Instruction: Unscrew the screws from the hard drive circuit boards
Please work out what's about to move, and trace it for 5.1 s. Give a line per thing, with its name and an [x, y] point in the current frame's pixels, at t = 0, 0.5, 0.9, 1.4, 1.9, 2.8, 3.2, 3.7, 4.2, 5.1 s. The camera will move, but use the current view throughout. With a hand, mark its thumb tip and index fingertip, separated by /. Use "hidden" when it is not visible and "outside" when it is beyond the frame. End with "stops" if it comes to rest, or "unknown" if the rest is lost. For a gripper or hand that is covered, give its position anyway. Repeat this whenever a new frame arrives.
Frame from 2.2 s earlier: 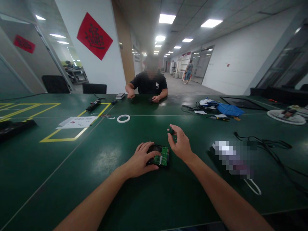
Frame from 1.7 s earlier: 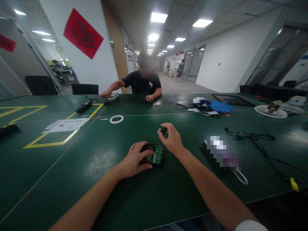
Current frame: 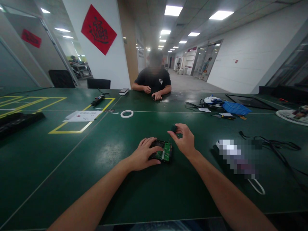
dark green-handled screwdriver: [174, 130] [175, 130] [174, 129] [176, 130] [174, 129] [183, 134] [183, 134] [173, 142] [179, 136] [175, 130]
left hand: [159, 163]/[163, 150] [159, 163]/[163, 150] [159, 163]/[163, 150] [159, 163]/[163, 150] [159, 163]/[163, 150] [161, 158]/[162, 142] [159, 161]/[163, 145] [161, 157]/[162, 143] stops
right hand: [170, 132]/[175, 125] [173, 131]/[175, 124] [172, 130]/[174, 123] [173, 130]/[176, 124] [171, 131]/[175, 122] [179, 136]/[181, 137] [180, 137]/[181, 139] [170, 144]/[168, 144] [173, 139]/[172, 139] [174, 131]/[173, 125]

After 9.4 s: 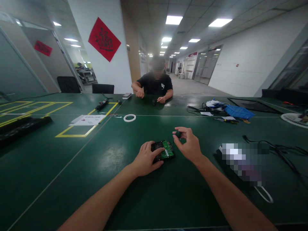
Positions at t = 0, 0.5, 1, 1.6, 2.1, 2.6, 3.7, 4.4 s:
hard drive with green circuit board: [162, 151] [162, 151] [162, 150] [162, 151] [159, 155] [160, 159] [160, 160] [163, 159]
dark green-handled screwdriver: [178, 135] [176, 135] [176, 135] [195, 130] [182, 139] [184, 139] [183, 144] [181, 134]
left hand: [161, 162]/[164, 149] [161, 162]/[164, 149] [161, 162]/[164, 149] [161, 162]/[165, 149] [158, 152]/[155, 146] [151, 145]/[151, 144] [155, 148]/[159, 146] [155, 149]/[159, 147]
right hand: [175, 136]/[177, 130] [173, 137]/[176, 131] [174, 137]/[175, 130] [188, 127]/[189, 127] [179, 139]/[182, 139] [182, 139]/[182, 140] [177, 134]/[176, 138] [185, 126]/[181, 132]

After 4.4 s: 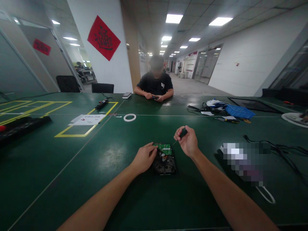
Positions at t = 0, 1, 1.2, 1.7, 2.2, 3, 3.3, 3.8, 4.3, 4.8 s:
dark green-handled screwdriver: [182, 134] [175, 136] [177, 135] [177, 133] [174, 136] [175, 135] [175, 136] stops
right hand: [186, 126]/[183, 132] [178, 126]/[174, 129] [180, 127]/[173, 129] [179, 127]/[174, 131] [176, 129]/[172, 131] [178, 128]/[173, 131] [176, 128]/[175, 130] [174, 131]/[172, 134] [173, 130]/[171, 132] [174, 133]/[173, 132]

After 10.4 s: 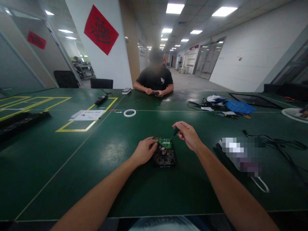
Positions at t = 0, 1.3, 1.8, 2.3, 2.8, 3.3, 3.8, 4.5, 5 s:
hard drive with green circuit board: [164, 153] [164, 152] [165, 153] [169, 154] [170, 152] stops
dark green-handled screwdriver: [175, 132] [179, 128] [185, 131] [184, 132] [175, 140] [175, 139] [185, 129] [180, 131] [181, 131]
left hand: [156, 143]/[159, 141] [155, 142]/[157, 138] [155, 157]/[159, 136] [161, 159]/[164, 142] [163, 156]/[164, 142] stops
right hand: [176, 123]/[174, 126] [172, 129]/[176, 127] [184, 131]/[183, 130] [182, 133]/[183, 133] [173, 142]/[170, 142] [172, 143]/[171, 142] [187, 120]/[185, 127] [182, 123]/[179, 130] [183, 124]/[180, 130]

